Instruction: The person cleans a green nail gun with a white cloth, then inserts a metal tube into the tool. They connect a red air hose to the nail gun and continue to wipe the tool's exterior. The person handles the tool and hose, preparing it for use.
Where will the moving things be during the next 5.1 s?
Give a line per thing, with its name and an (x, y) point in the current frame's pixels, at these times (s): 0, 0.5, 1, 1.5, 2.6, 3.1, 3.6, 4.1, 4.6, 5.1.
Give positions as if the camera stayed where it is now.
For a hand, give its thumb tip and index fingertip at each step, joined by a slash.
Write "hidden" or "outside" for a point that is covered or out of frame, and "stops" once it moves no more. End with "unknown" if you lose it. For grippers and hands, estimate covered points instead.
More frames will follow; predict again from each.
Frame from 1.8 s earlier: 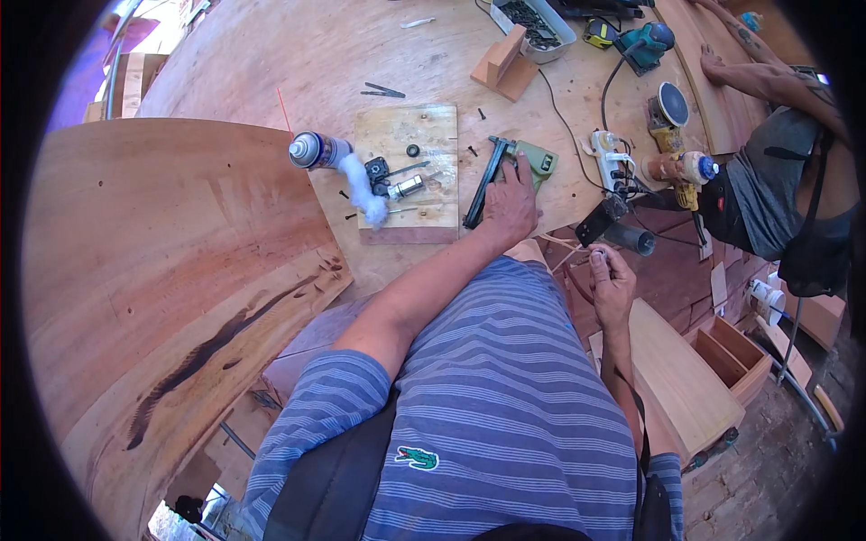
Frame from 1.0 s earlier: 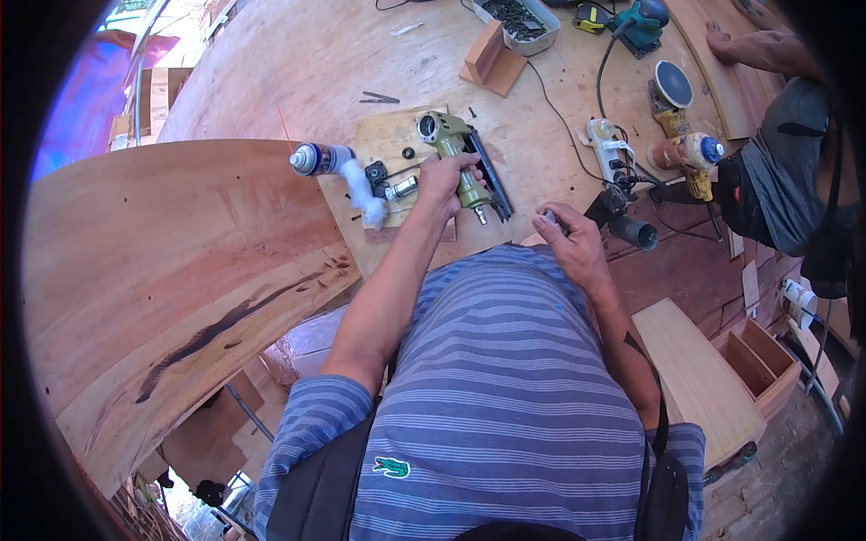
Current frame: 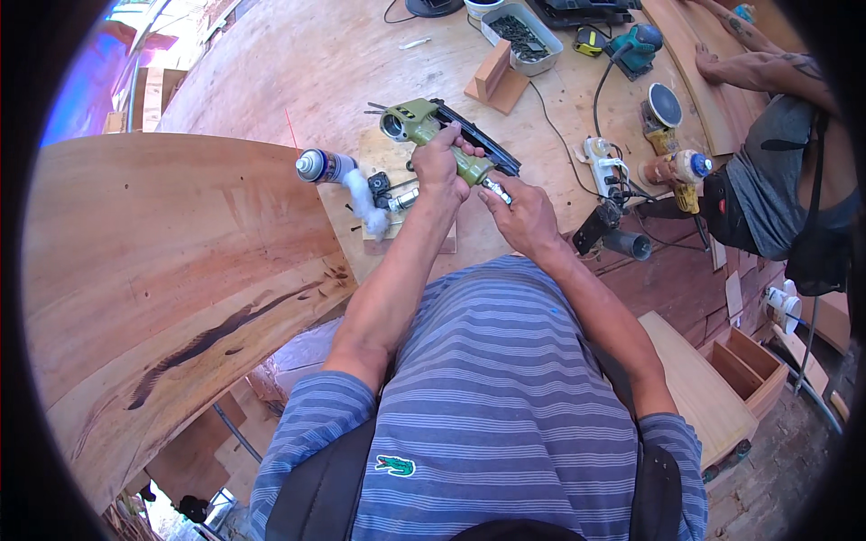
green nail gun: (441, 138) (447, 163) (446, 159) (451, 163) (464, 155) (478, 159) (487, 164) (505, 158) (506, 183) (502, 197)
red air hose with metal coupler: (499, 193) (501, 206) (498, 201) (503, 205) (514, 217) (520, 234) (520, 245) (540, 256) (558, 270) (566, 263)
left hand: (457, 126)/(455, 132) (462, 149)/(461, 158) (461, 144)/(458, 154) (468, 149)/(464, 158) (489, 151)/(487, 158) (503, 159)/(494, 156) (508, 173)/(500, 162) (530, 172)/(512, 172) (466, 145)/(450, 142) (496, 139)/(470, 118)
right hand: (485, 193)/(489, 181) (489, 208)/(491, 204) (484, 201)/(489, 199) (487, 203)/(491, 203) (505, 209)/(499, 219) (515, 209)/(508, 222) (513, 184)/(500, 216) (516, 201)/(531, 190) (521, 223)/(537, 207) (516, 231)/(528, 211)

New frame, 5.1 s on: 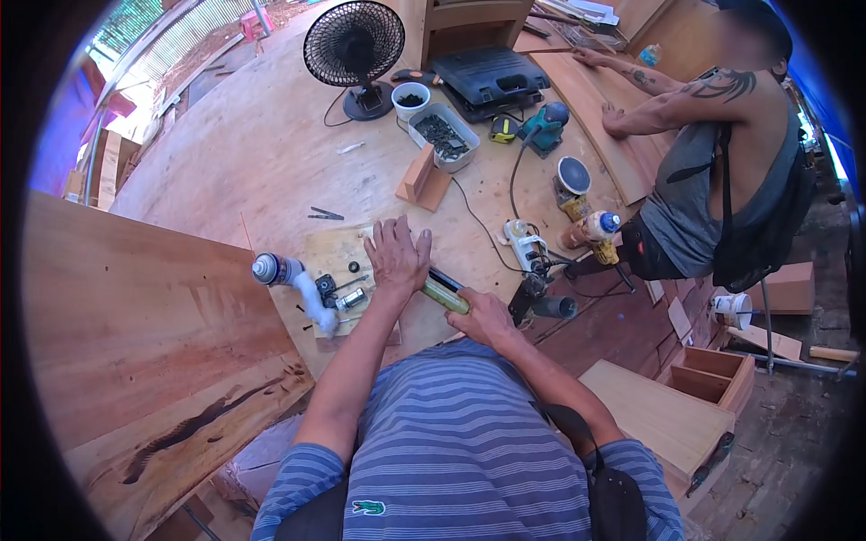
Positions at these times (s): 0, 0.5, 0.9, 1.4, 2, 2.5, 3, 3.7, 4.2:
red air hose with metal coupler: (502, 336) (507, 329) (505, 330) hidden hidden hidden (494, 325) (489, 320) (483, 320)
left hand: (425, 237)/(402, 220) (418, 246)/(402, 245) (428, 259)/(406, 256) (431, 220)/(410, 247) (425, 232)/(405, 255) (430, 235)/(409, 251) (432, 239)/(410, 248) (435, 241)/(417, 248) (434, 242)/(417, 247)
right hand: (452, 317)/(460, 298) (441, 330)/(450, 311) (446, 315)/(453, 302) (446, 297)/(445, 289) (442, 302)/(441, 292) (442, 303)/(444, 292) (451, 238)/(440, 230) (417, 209)/(419, 211) (420, 213)/(420, 212)

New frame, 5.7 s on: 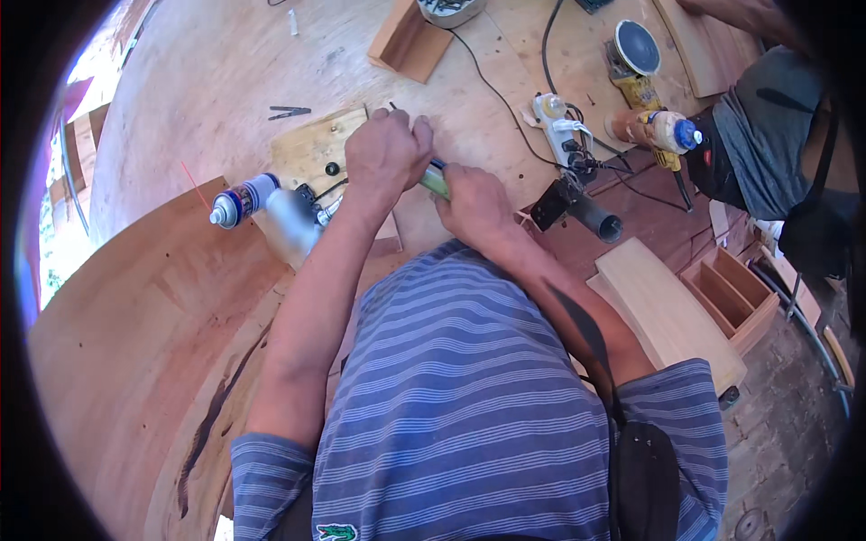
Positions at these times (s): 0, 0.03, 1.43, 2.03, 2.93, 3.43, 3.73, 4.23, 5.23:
green nail gun: (432, 174) (432, 174) (496, 157) (501, 154) (476, 135) (476, 131) (472, 130) (483, 136) (516, 154)
red air hose with metal coupler: (529, 225) (529, 226) (538, 236) (541, 235) (538, 239) (541, 238) (543, 241) (544, 238) (517, 230)
left hand: (425, 119)/(402, 132) (424, 121)/(401, 134) (490, 101)/(478, 104) (507, 97)/(485, 102) (378, 157)/(372, 134) (350, 172)/(344, 152) (334, 167)/(331, 166) (331, 162)/(327, 165) (336, 170)/(333, 174)
right hand: (442, 194)/(449, 177) (442, 194)/(448, 180) (478, 170)/(498, 154) (479, 166)/(504, 148) (473, 163)/(491, 152) (473, 161)/(493, 152) (471, 160)/(490, 149) (481, 169)/(494, 156) (509, 195)/(511, 172)

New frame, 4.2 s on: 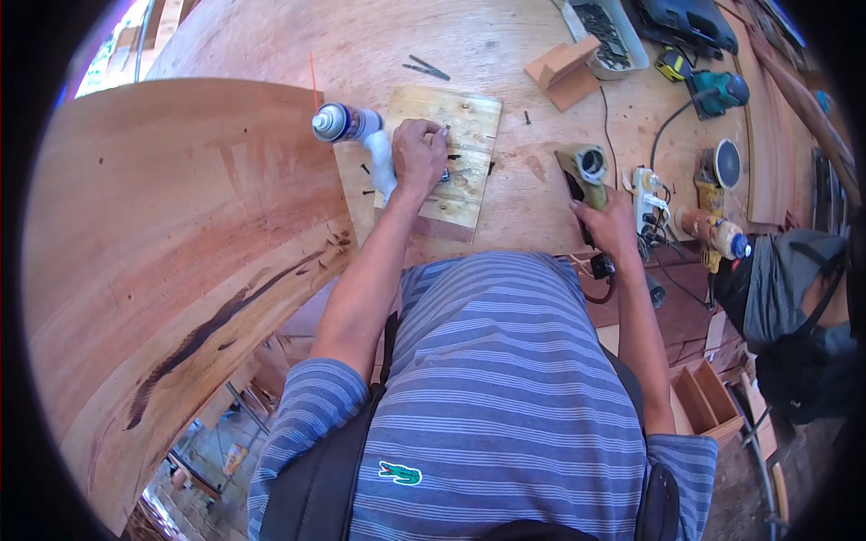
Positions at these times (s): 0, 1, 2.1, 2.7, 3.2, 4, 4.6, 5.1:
green nail gun: (587, 179) (614, 206) (566, 166) (564, 164) (574, 191) (570, 197) (570, 187) (560, 186)
red air hose with metal coupler: (601, 285) (588, 268) (593, 273) (592, 273) (589, 277) (586, 270) (584, 265) (593, 268)
left hand: (443, 134)/(438, 134) (450, 143)/(445, 145) (494, 127)/(490, 126) (559, 82)/(548, 87) (623, 158)/(582, 140) (619, 158)/(576, 144) (617, 149)/(576, 141) (615, 146)/(578, 141)
right hand: (575, 205)/(587, 199) (594, 236)/(602, 219) (561, 196)/(576, 190) (562, 194)/(575, 188) (558, 192)/(571, 193) (556, 199)/(565, 202) (553, 189)/(564, 187) (546, 189)/(551, 179)

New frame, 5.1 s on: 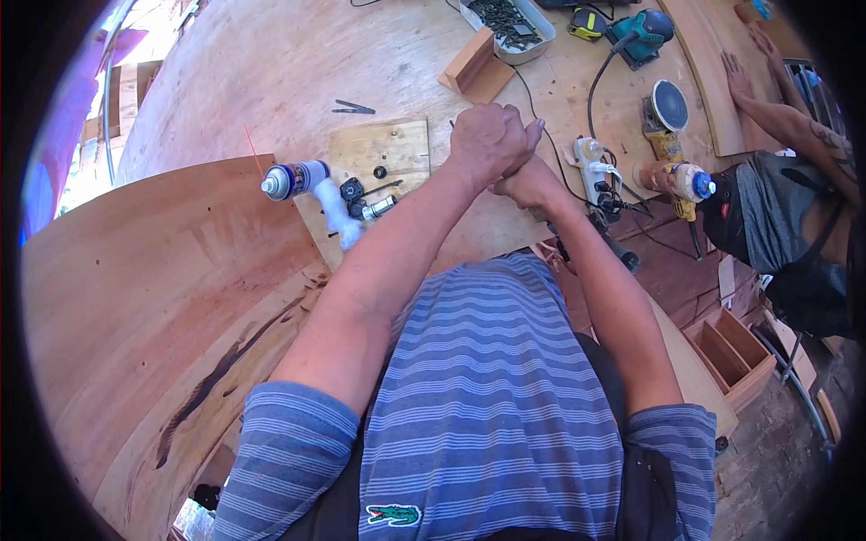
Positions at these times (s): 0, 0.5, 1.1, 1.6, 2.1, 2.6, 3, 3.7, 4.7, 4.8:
green nail gun: (501, 181) (509, 183) (527, 193) (524, 193) (526, 195) (523, 180) (530, 161) (558, 190) (510, 188) (506, 192)
red air hose with metal coupler: (558, 252) (566, 259) (569, 258) (567, 259) (568, 259) (570, 259) (568, 262) (569, 292) (553, 282) (554, 283)
white cloth wad: (337, 214) (337, 214) (337, 214) (337, 214) (337, 214) (337, 214) (337, 214) (339, 204) (321, 230) (324, 230)
left hand: (540, 126)/(506, 133) (542, 126)/(511, 129) (544, 126)/(518, 131) (542, 122)/(520, 131) (540, 119)/(519, 128) (542, 114)/(520, 116) (505, 107)/(495, 102) (348, 207)/(326, 200) (309, 220)/(309, 222) (314, 222)/(312, 222)
right hand: (489, 188)/(494, 177) (494, 185)/(498, 172) (500, 186)/(503, 159) (498, 181)/(503, 166) (499, 181)/(502, 150) (505, 182)/(508, 165) (514, 188)/(521, 172) (534, 218)/(542, 195) (499, 224)/(517, 200) (498, 226)/(516, 201)

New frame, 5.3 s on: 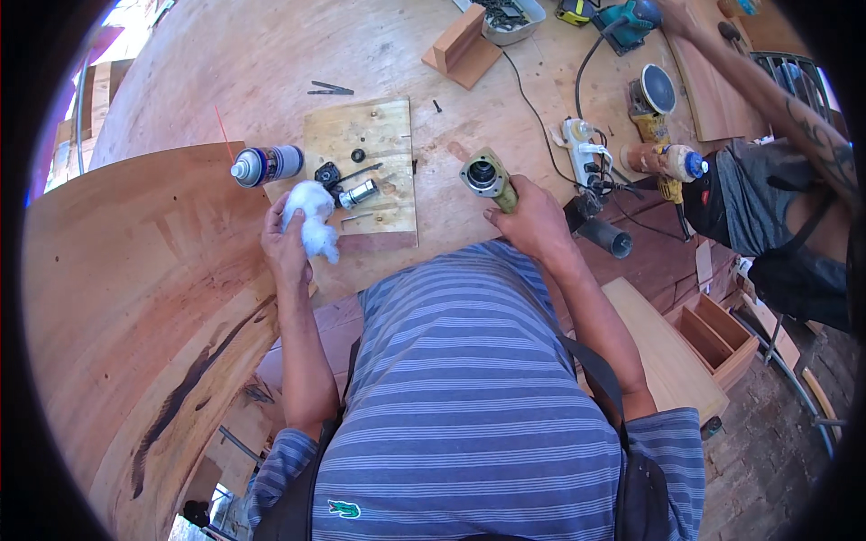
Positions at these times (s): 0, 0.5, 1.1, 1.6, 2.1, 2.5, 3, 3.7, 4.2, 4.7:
green nail gun: (491, 181) (481, 189) (476, 193) (492, 198) (500, 207) (483, 204) (481, 196) (492, 198) stops
left hand: (300, 210)/(290, 193) (308, 206)/(301, 191) (308, 214)/(300, 202) (311, 216)/(302, 205) (316, 207)/(294, 193) (304, 203)/(276, 191) (472, 245)/(466, 209) (489, 235)/(477, 213) stops
right hand: (491, 214)/(509, 191) (491, 222)/(508, 204) (494, 223)/(509, 202) (502, 225)/(520, 200) (497, 233)/(515, 211) (488, 232)/(508, 213) (495, 230)/(510, 209) stops

